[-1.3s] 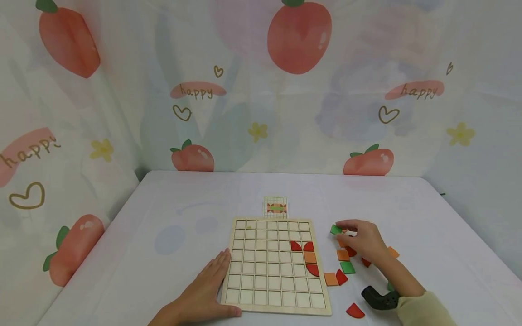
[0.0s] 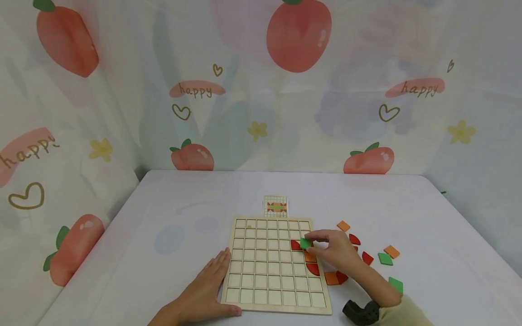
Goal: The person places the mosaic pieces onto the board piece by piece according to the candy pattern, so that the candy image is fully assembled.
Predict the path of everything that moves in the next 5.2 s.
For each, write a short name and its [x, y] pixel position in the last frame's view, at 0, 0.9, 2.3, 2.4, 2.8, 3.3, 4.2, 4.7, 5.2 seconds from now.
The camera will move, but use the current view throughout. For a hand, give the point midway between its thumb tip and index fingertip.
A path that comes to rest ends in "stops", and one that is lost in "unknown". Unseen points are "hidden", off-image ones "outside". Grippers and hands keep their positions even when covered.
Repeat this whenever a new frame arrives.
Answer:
green square tile: [306, 244] [298, 253] stops
right hand: [314, 241] [305, 252] [306, 254] [306, 254] [309, 251] [328, 242] [350, 238] [357, 237] [359, 237]

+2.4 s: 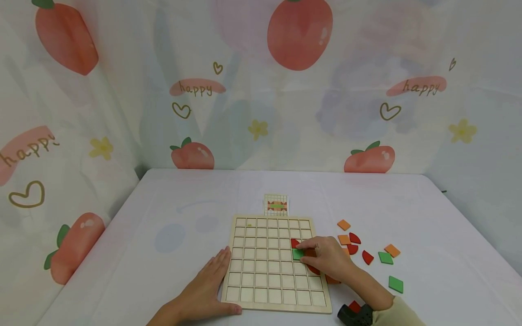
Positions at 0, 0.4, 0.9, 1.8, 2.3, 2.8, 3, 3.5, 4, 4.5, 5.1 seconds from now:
right hand: [306, 253] [309, 250] [328, 241] [350, 237] [357, 236] [359, 236] [361, 237] [364, 238] [365, 237] [362, 242] [363, 243]

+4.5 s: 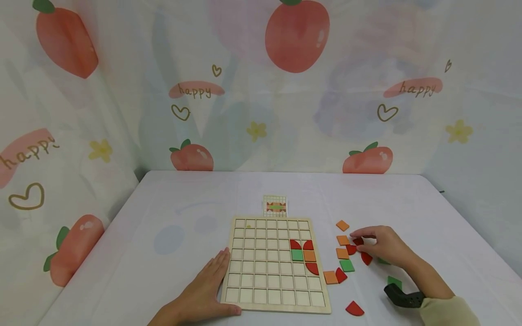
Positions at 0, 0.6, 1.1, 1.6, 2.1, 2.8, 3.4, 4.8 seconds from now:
red quarter-circle tile: [358, 241] [359, 243] [360, 243] [352, 242] [335, 245] [313, 255] [303, 265] [299, 268]
right hand: [360, 242] [362, 243] [362, 243] [356, 242] [339, 245] [317, 256] [306, 266] [302, 269]

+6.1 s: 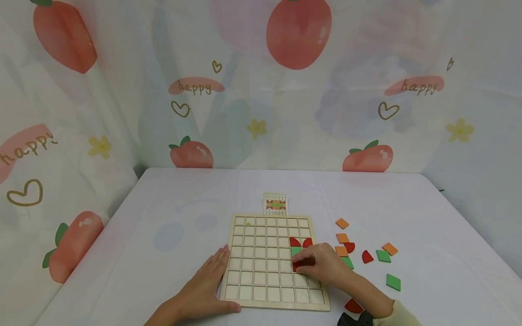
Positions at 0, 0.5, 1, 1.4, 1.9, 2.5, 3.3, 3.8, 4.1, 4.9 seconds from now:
right hand: [301, 265] [301, 266] [301, 265] [301, 265] [313, 252] [328, 236] [342, 226] [349, 223] stops

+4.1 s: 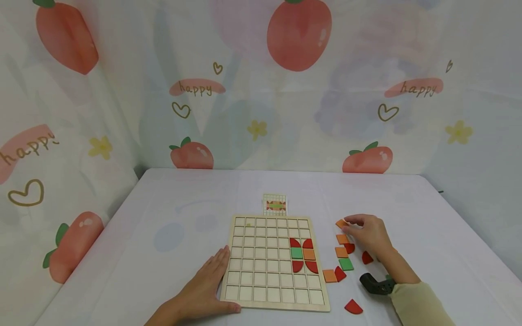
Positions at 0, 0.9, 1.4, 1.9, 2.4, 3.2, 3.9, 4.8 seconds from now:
orange square tile: [342, 224] [342, 223] [323, 224] [302, 231] [292, 238] [288, 240] [284, 242] [284, 242]
right hand: [351, 223] [349, 222] [331, 223] [310, 230] [299, 236] [295, 238] [292, 241] [291, 241]

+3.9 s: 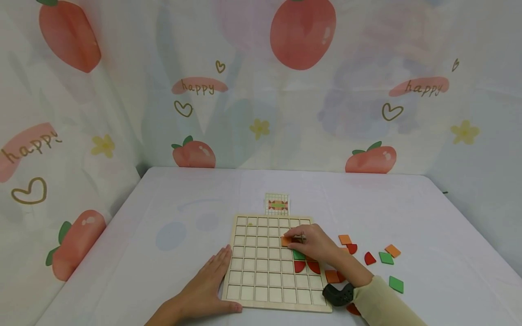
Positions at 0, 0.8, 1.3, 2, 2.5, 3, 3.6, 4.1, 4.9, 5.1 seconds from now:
right hand: [294, 241] [293, 242] [294, 241] [297, 239] [314, 237] [336, 240] [348, 255] [353, 263] [361, 268] [361, 269]

